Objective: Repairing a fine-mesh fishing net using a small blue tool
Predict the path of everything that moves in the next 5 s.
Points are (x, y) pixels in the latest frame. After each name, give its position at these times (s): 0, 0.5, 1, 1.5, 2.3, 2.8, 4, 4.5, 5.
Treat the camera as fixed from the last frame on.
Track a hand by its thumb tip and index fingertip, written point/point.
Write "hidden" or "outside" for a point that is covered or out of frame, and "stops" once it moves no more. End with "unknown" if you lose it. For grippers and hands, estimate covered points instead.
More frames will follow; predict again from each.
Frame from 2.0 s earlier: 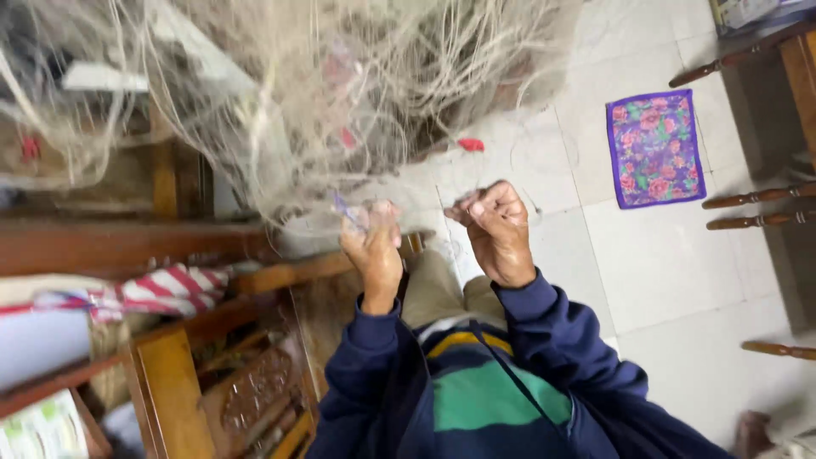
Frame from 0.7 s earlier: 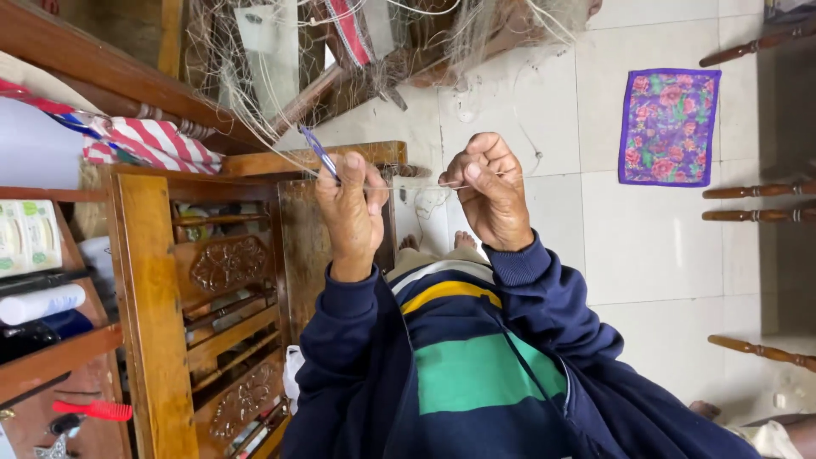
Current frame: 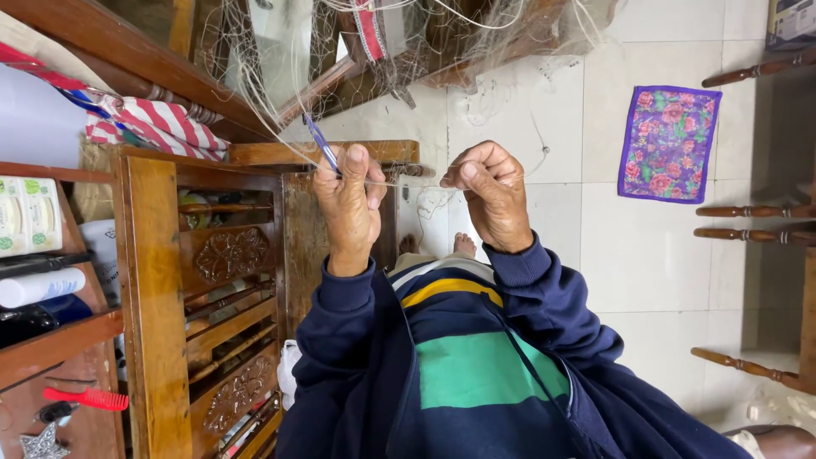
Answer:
small blue netting needle: (326, 150) (350, 135) (357, 184) (396, 203) (438, 209) (444, 213) (450, 205) (462, 204) (464, 200)
fine-mesh fishing net with white cord: (414, 45) (447, 47) (470, 44) (473, 30) (482, 34) (473, 35) (478, 38) (475, 46) (471, 47)
left hand: (356, 147)/(359, 167) (355, 144)/(372, 155) (355, 179)/(375, 190) (391, 192)/(417, 203) (437, 201)/(456, 208) (448, 206)/(457, 193) (455, 208)/(456, 210) (462, 207)/(462, 209) (462, 206)/(464, 209)
right hand: (466, 166)/(463, 165) (477, 170)/(474, 173) (489, 165)/(487, 168) (494, 164)/(490, 170) (500, 161)/(494, 165) (493, 157)/(487, 165) (497, 162)/(492, 167) (502, 161)/(494, 169) (505, 163)/(496, 172)

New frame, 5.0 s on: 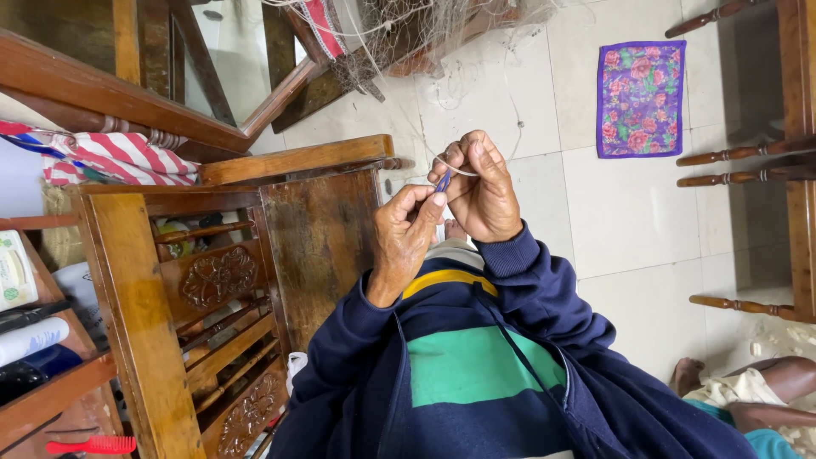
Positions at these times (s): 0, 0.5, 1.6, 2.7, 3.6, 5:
small blue netting needle: (439, 190) (420, 185) (438, 189) (436, 185) (443, 168) (443, 143)
left hand: (438, 196)/(441, 199) (422, 189)/(433, 184) (439, 192)/(436, 193) (431, 185)/(435, 182) (435, 178)/(434, 182) (419, 173)/(429, 177)
right hand: (474, 146)/(466, 157) (482, 144)/(474, 154) (485, 150)/(479, 163) (476, 153)/(471, 162) (452, 169)/(448, 166) (438, 133)/(425, 103)

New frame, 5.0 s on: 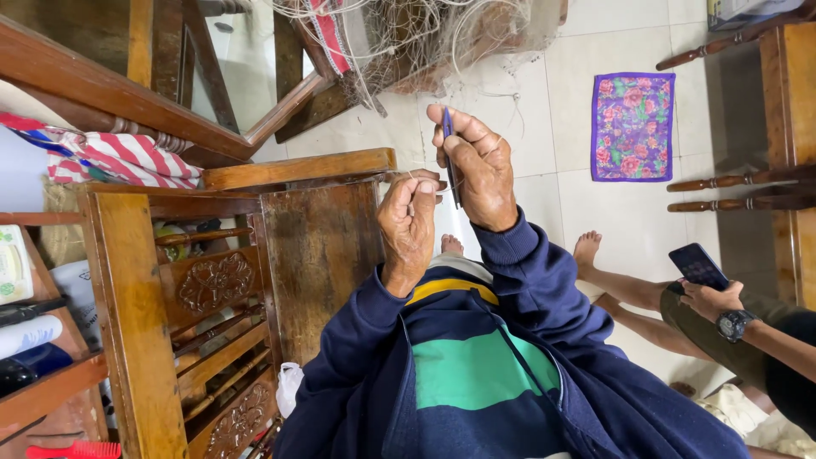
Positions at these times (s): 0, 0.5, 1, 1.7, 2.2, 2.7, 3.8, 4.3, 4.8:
small blue netting needle: (450, 156) (439, 155) (441, 158) (489, 156) (474, 227) (465, 241) (478, 261) (489, 266) (510, 269)
fine-mesh fishing net with white cord: (427, 43) (419, 44) (424, 42) (437, 43) (434, 50) (432, 54) (433, 73) (435, 67) (447, 59)
left hand: (426, 182)/(436, 187) (417, 182)/(426, 185) (420, 175)/(410, 170) (486, 176)/(494, 155) (462, 284)/(466, 276) (417, 208)/(437, 200) (467, 231)/(481, 229) (497, 240)/(509, 235) (525, 244)/(534, 241)
right hand: (446, 146)/(435, 117) (437, 142)/(439, 127) (450, 154)/(455, 147) (487, 158)/(486, 151) (508, 156)/(483, 141) (507, 168)/(478, 156) (500, 184)/(475, 177) (500, 190)/(494, 178) (535, 204)/(524, 184)

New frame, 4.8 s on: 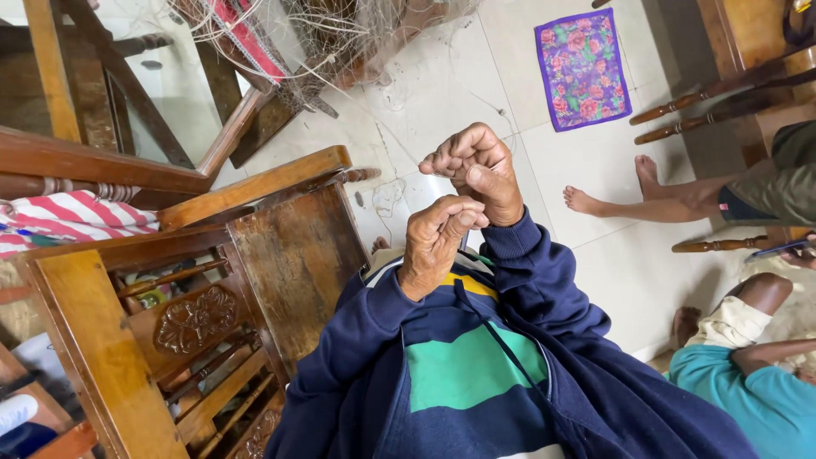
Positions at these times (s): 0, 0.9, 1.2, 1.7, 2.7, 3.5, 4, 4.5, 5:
small blue netting needle: (464, 241) (463, 242) (465, 242) (415, 198) (432, 173) (430, 170) (436, 174) (440, 177) (438, 185)
left hand: (473, 212)/(482, 207) (472, 213)/(482, 210) (470, 214)/(481, 210) (407, 201)/(418, 178) (420, 176)/(428, 167) (421, 166)/(429, 166) (428, 168)/(435, 173) (434, 183)/(435, 177) (450, 185)/(450, 169)
right hand: (472, 170)/(460, 153) (451, 163)/(459, 155) (450, 162)/(459, 157) (450, 157)/(460, 154) (450, 172)/(460, 167) (446, 178)/(455, 174) (445, 184)/(454, 179) (442, 187)/(453, 181) (433, 192)/(445, 182)

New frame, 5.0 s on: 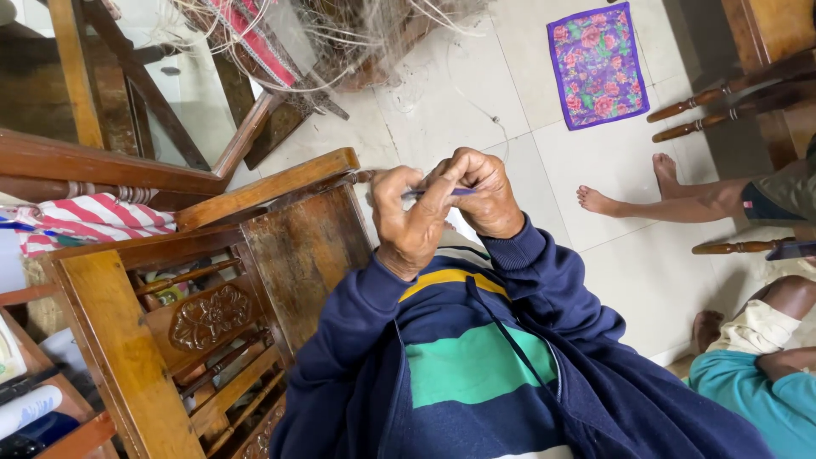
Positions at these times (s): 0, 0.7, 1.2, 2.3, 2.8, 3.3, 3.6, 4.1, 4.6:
small blue netting needle: (440, 193) (403, 199) (397, 215) (383, 124) (347, 113) (350, 131) (367, 130) (365, 136) (345, 134)
fine-mesh fishing net with white cord: (344, 41) (350, 46) (343, 50) (361, 35) (351, 31) (350, 35) (359, 34) (359, 34) (350, 30)
left hand: (452, 193)/(452, 176) (399, 200)/(397, 189) (406, 209)/(412, 209) (378, 113)/(379, 105) (320, 108)/(319, 106) (308, 134)/(330, 118) (327, 138)/(348, 113) (327, 143)/(352, 130) (346, 129)/(369, 125)
right hand: (437, 198)/(450, 188) (389, 201)/(398, 198) (390, 199)/(398, 196) (400, 143)/(407, 146) (405, 115)/(414, 123) (407, 116)/(418, 125) (415, 117)/(427, 123) (408, 125)/(421, 128) (393, 150)/(410, 154)

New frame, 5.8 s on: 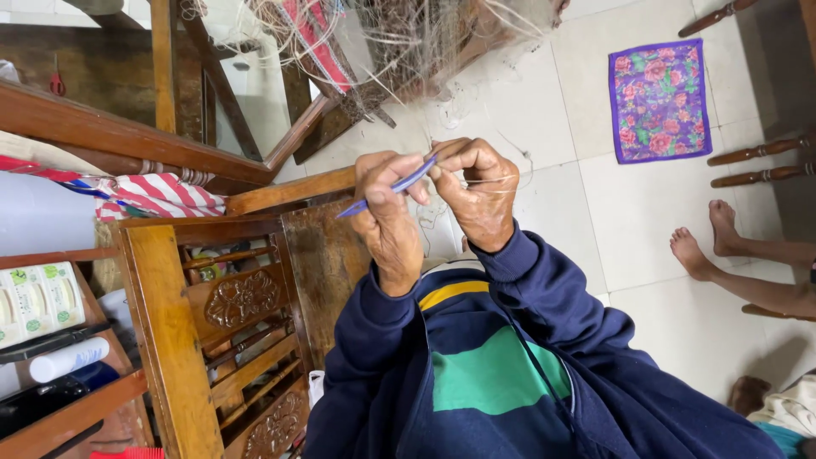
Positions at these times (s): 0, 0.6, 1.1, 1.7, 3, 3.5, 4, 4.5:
small blue netting needle: (389, 190) (394, 166) (388, 177) (388, 169) (381, 238) (377, 245) (390, 237) (399, 245)
fine-mesh fishing net with white cord: (414, 48) (408, 48) (400, 54) (398, 50) (403, 64) stops
left hand: (371, 188)/(416, 153) (359, 172)/(408, 143) (366, 172)/(403, 146) (368, 171)/(401, 141) (378, 258)/(388, 232) (374, 248)/(388, 238) (388, 232)/(400, 232) (407, 239)/(417, 240)
right hand: (430, 163)/(442, 168) (447, 151)/(459, 159) (440, 164)/(453, 170) (443, 174)/(456, 177) (435, 186)/(440, 168) (438, 177)/(437, 165) (443, 174)/(433, 169) (445, 172)/(438, 166)

